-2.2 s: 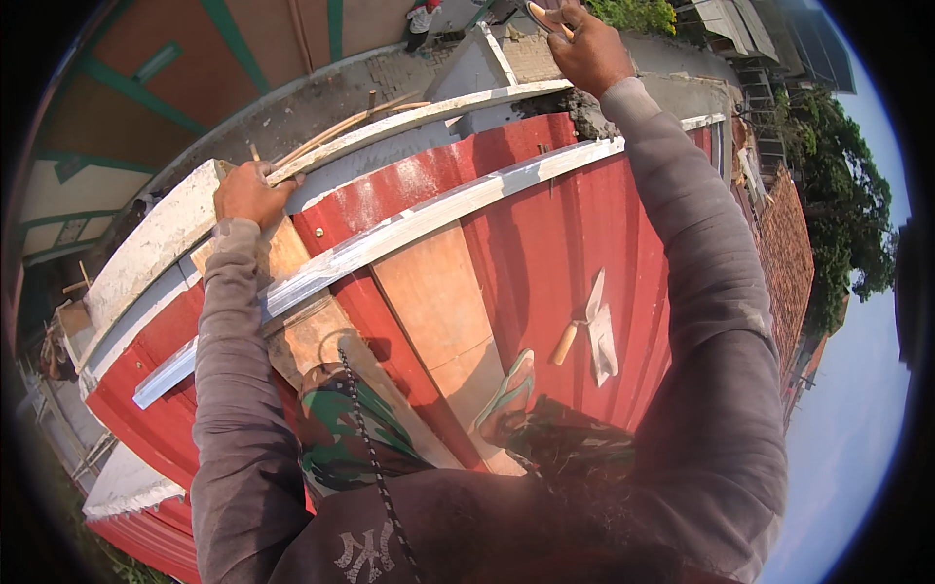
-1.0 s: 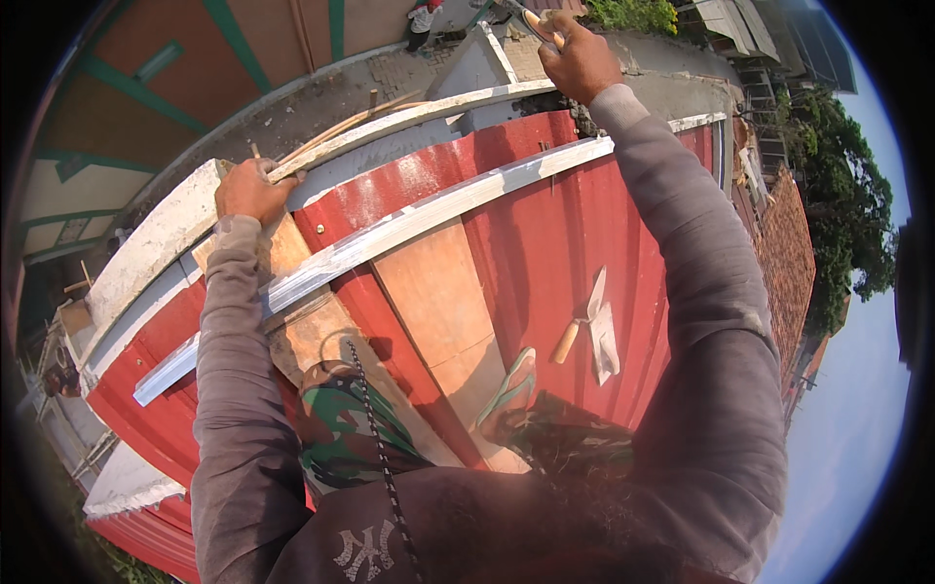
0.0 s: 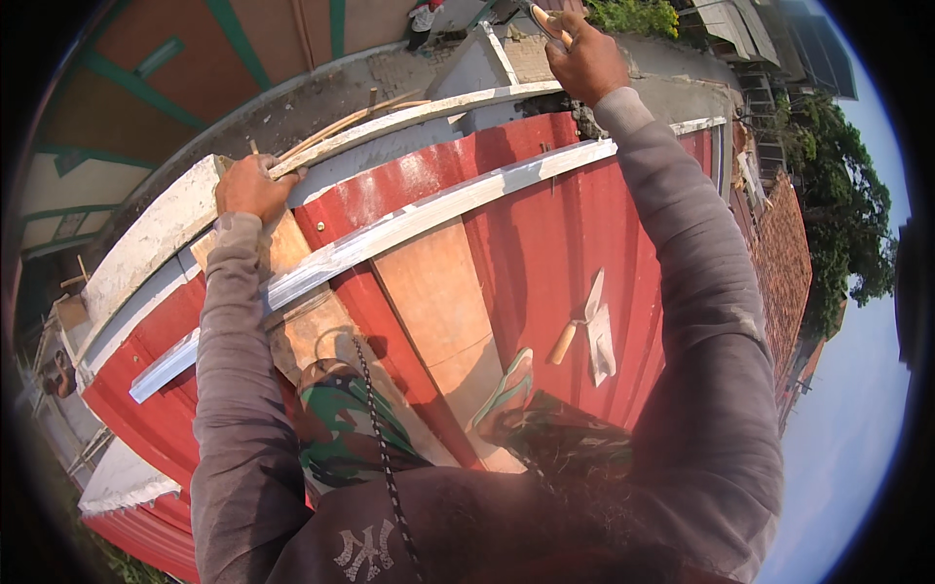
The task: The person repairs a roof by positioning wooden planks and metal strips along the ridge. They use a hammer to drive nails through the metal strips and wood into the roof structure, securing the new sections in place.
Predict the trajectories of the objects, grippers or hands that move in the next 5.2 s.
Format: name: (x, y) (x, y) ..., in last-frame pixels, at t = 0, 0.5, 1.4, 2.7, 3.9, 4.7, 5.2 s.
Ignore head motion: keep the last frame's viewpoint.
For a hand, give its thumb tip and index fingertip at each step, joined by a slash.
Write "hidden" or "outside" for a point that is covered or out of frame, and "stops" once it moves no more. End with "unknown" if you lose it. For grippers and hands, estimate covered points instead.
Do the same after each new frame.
claw hammer with wooden handle: (545, 20) (510, 63) (509, 65) (444, 315) (443, 323) stops
long pale wooden plank: (299, 162) (301, 163) (299, 163) (284, 164) (266, 178) (231, 197) (230, 198)
left hand: (302, 175)/(276, 168) (305, 174)/(281, 169) (306, 174)/(283, 170) (302, 171)/(278, 166) (266, 184)/(228, 174) (190, 236)/(183, 218) (186, 241)/(178, 223)
right hand: (545, 50)/(550, 33) (539, 73)/(537, 57) (538, 78)/(537, 67) (488, 323)/(496, 304) (344, 147)/(353, 127) (348, 143)/(355, 119) (352, 144)/(357, 121)

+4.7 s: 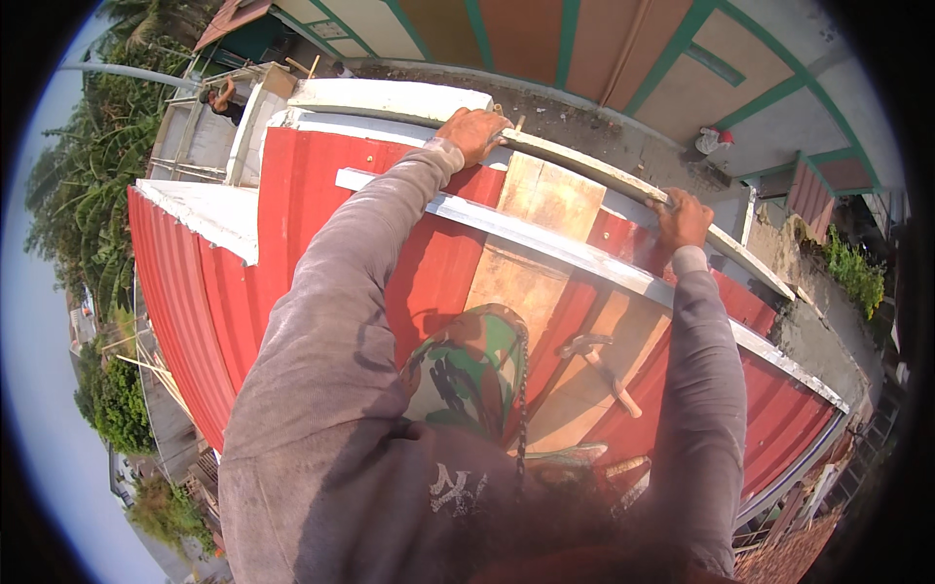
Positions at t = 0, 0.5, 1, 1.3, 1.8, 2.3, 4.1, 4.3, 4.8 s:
long pale wooden plank: (555, 152) (556, 152) (561, 155) (561, 156) (571, 162) (607, 176) (569, 158) stops
left hand: (502, 141)/(506, 125) (500, 141)/(502, 124) (500, 142)/(503, 125) (515, 153)/(512, 121) (533, 172)/(523, 139) (534, 159)/(520, 138) (530, 150)/(523, 143) (533, 143)/(526, 137) (537, 136)/(525, 132)
right hand: (653, 203)/(667, 192) (655, 206)/(667, 195) (656, 207)/(669, 196) (655, 209)/(671, 197) (651, 207)/(665, 198) (652, 210)/(663, 197) (726, 343)/(731, 346) stops

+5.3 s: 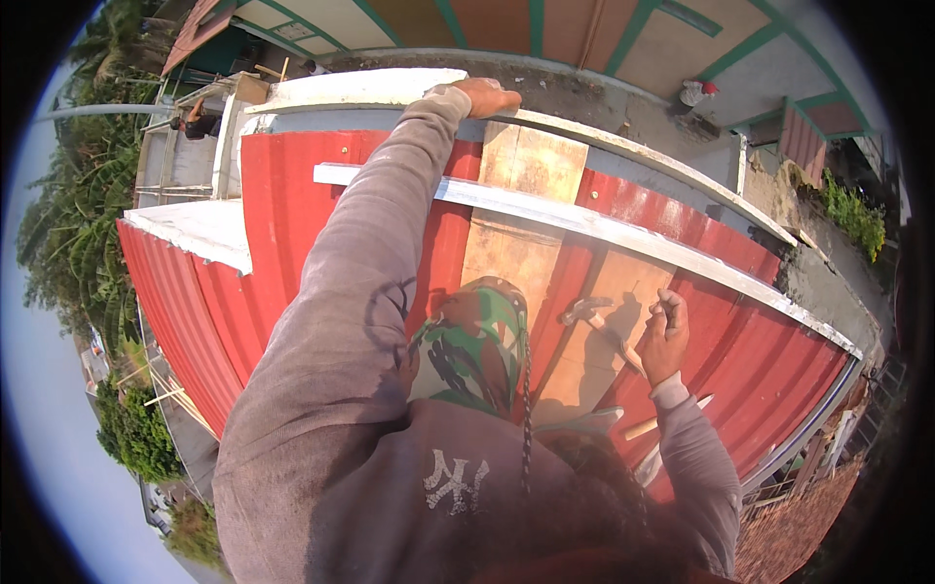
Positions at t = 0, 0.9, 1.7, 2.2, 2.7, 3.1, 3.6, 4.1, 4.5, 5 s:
claw hammer with wooden handle: (606, 330) (606, 330) (606, 330) (606, 330) (606, 330) (606, 330) (606, 330) (594, 338) (550, 148) (440, 46)
long pale wooden plank: (538, 120) (557, 126) (531, 122) (529, 120) (524, 120) (531, 120) (483, 108) stops
steel nail: (662, 301) (499, 99) (486, 93) (404, 86) hidden hidden hidden hidden hidden hidden
left hand: (511, 104)/(498, 97) (488, 100)/(490, 102) (481, 80)/(487, 96) (409, 93)/(403, 98) (387, 99)/(377, 103) (399, 93)/(386, 94) (380, 95)/(364, 92) (393, 97)/(376, 91) (396, 100)/(375, 90) (402, 101)/(384, 91)
right hand: (658, 308)/(662, 294) (500, 100)/(514, 101) (516, 131)/(520, 115) (512, 127)/(517, 120) (506, 128)/(511, 115) (514, 127)/(521, 120) (595, 179)/(600, 166) (609, 370)/(621, 356) (593, 240)/(591, 199) (462, 63)/(459, 53)

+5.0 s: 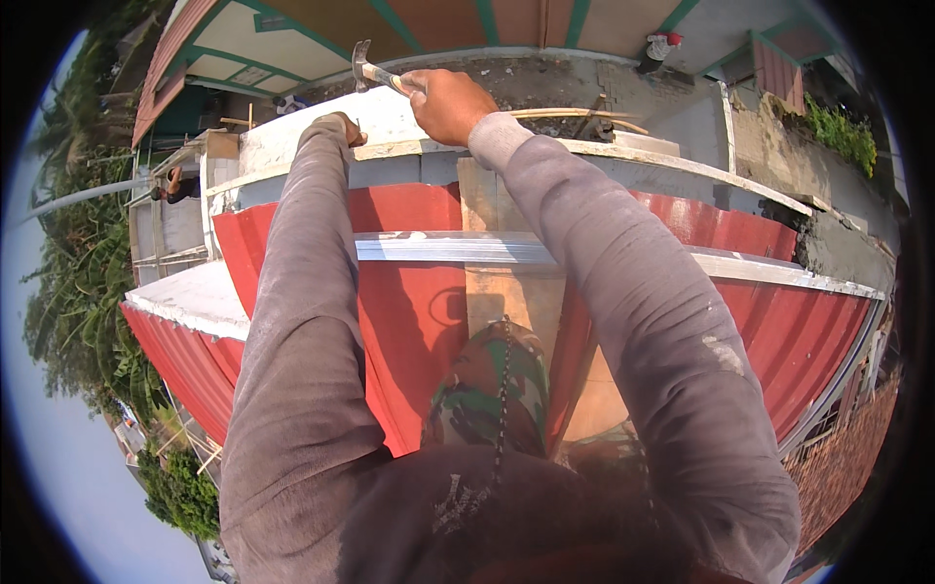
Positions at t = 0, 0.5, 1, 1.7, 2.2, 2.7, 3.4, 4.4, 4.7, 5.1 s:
claw hammer with wooden handle: (389, 79) (382, 71) (389, 96) (389, 81) (381, 102) (490, 75) (462, 93) (466, 87) stops
long pale wooden plank: (456, 145) (456, 145) (456, 145) (456, 145) (456, 145) (499, 142) (479, 146) (482, 141) (481, 141) (494, 138)
left hand: (367, 141)/(346, 133) (365, 139)/(345, 135) (368, 140)/(345, 135) (371, 139)/(349, 134) (368, 141)/(346, 134) (367, 142)/(347, 133) (333, 113)/(322, 114) (335, 138)/(343, 152) (313, 146)/(313, 158) (291, 146)/(291, 173)
right hand: (417, 96)/(411, 83) (410, 99)/(408, 86) (412, 105)/(409, 94) (415, 97)/(417, 87) (413, 99)/(411, 89) (493, 164)/(505, 116) (487, 157)/(497, 137) (503, 152)/(513, 133) stops

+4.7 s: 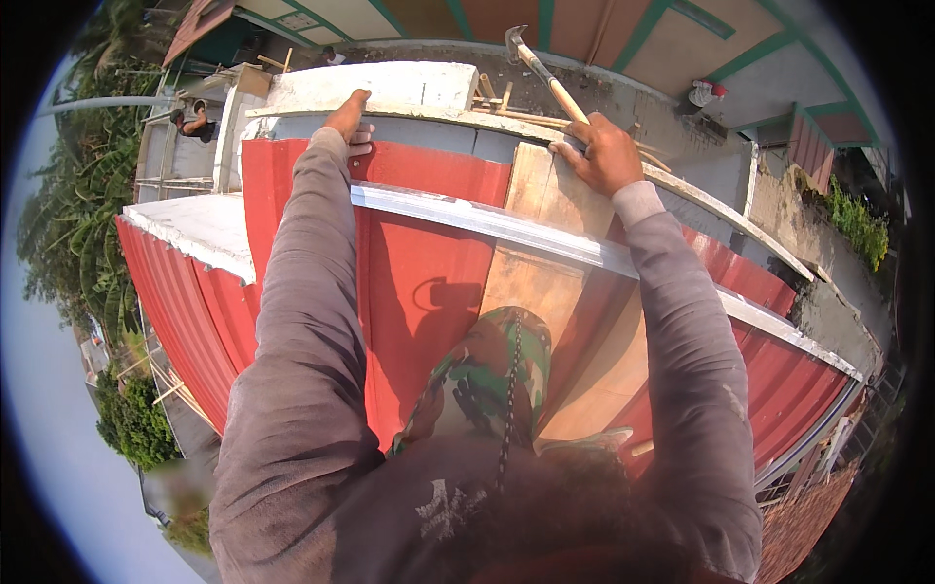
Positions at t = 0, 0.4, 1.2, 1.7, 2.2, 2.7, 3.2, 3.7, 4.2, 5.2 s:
claw hammer with wooden handle: (551, 83) (555, 81) (553, 79) (564, 93) (554, 81) (552, 81) (540, 67) (452, 65) (457, 65) (444, 22)
long pale wooden plank: (541, 133) (553, 133) (529, 132) (563, 138) (551, 134) (548, 136) (552, 137) (508, 126) stops
left hand: (371, 94)/(363, 107) (349, 89)/(337, 116) (375, 96)/(364, 129) (373, 92)/(364, 126) (367, 94)/(359, 119) (363, 95)/(360, 100) (367, 95)/(368, 101) (369, 93)/(369, 101) (370, 91)/(370, 100) (365, 98)/(365, 103)
right hand: (558, 148)/(571, 133) (561, 147)/(573, 132) (565, 153)/(577, 134) (560, 147)/(577, 131) (559, 150)/(573, 133) (558, 150)/(573, 135) (555, 107)/(554, 95) (473, 84)/(474, 75) (478, 81)/(477, 67) (472, 43)/(474, 28)

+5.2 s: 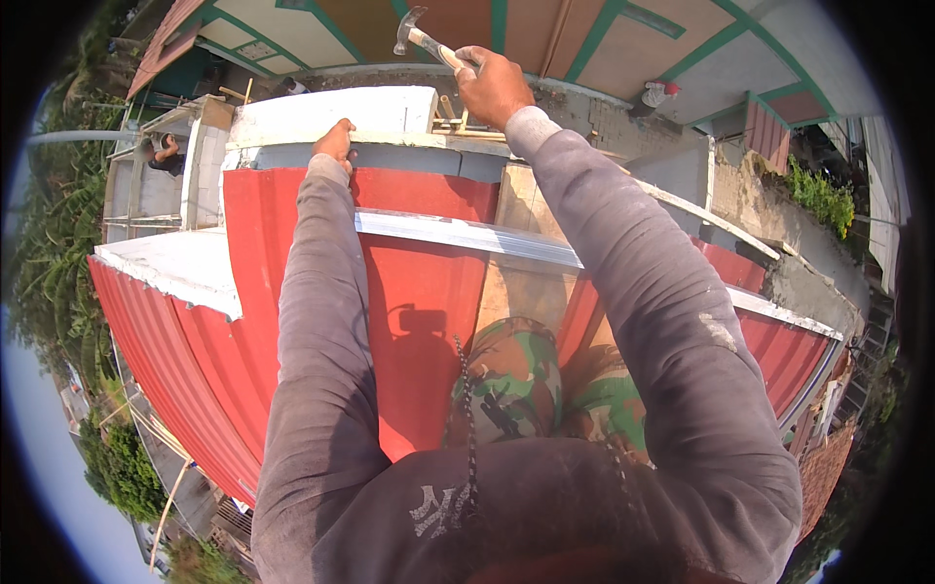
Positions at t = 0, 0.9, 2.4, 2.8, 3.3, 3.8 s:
claw hammer with wooden handle: (437, 50) (454, 79) (472, 297) (468, 298) stops
long pale wooden plank: (494, 147) (504, 150) (546, 150) (542, 148) (532, 153) (529, 154)
right hand: (464, 71)/(463, 55) (481, 100)/(471, 87) (524, 289)/(521, 282) (520, 291)/(516, 283) (519, 295)/(518, 286) (516, 297)/(515, 282)

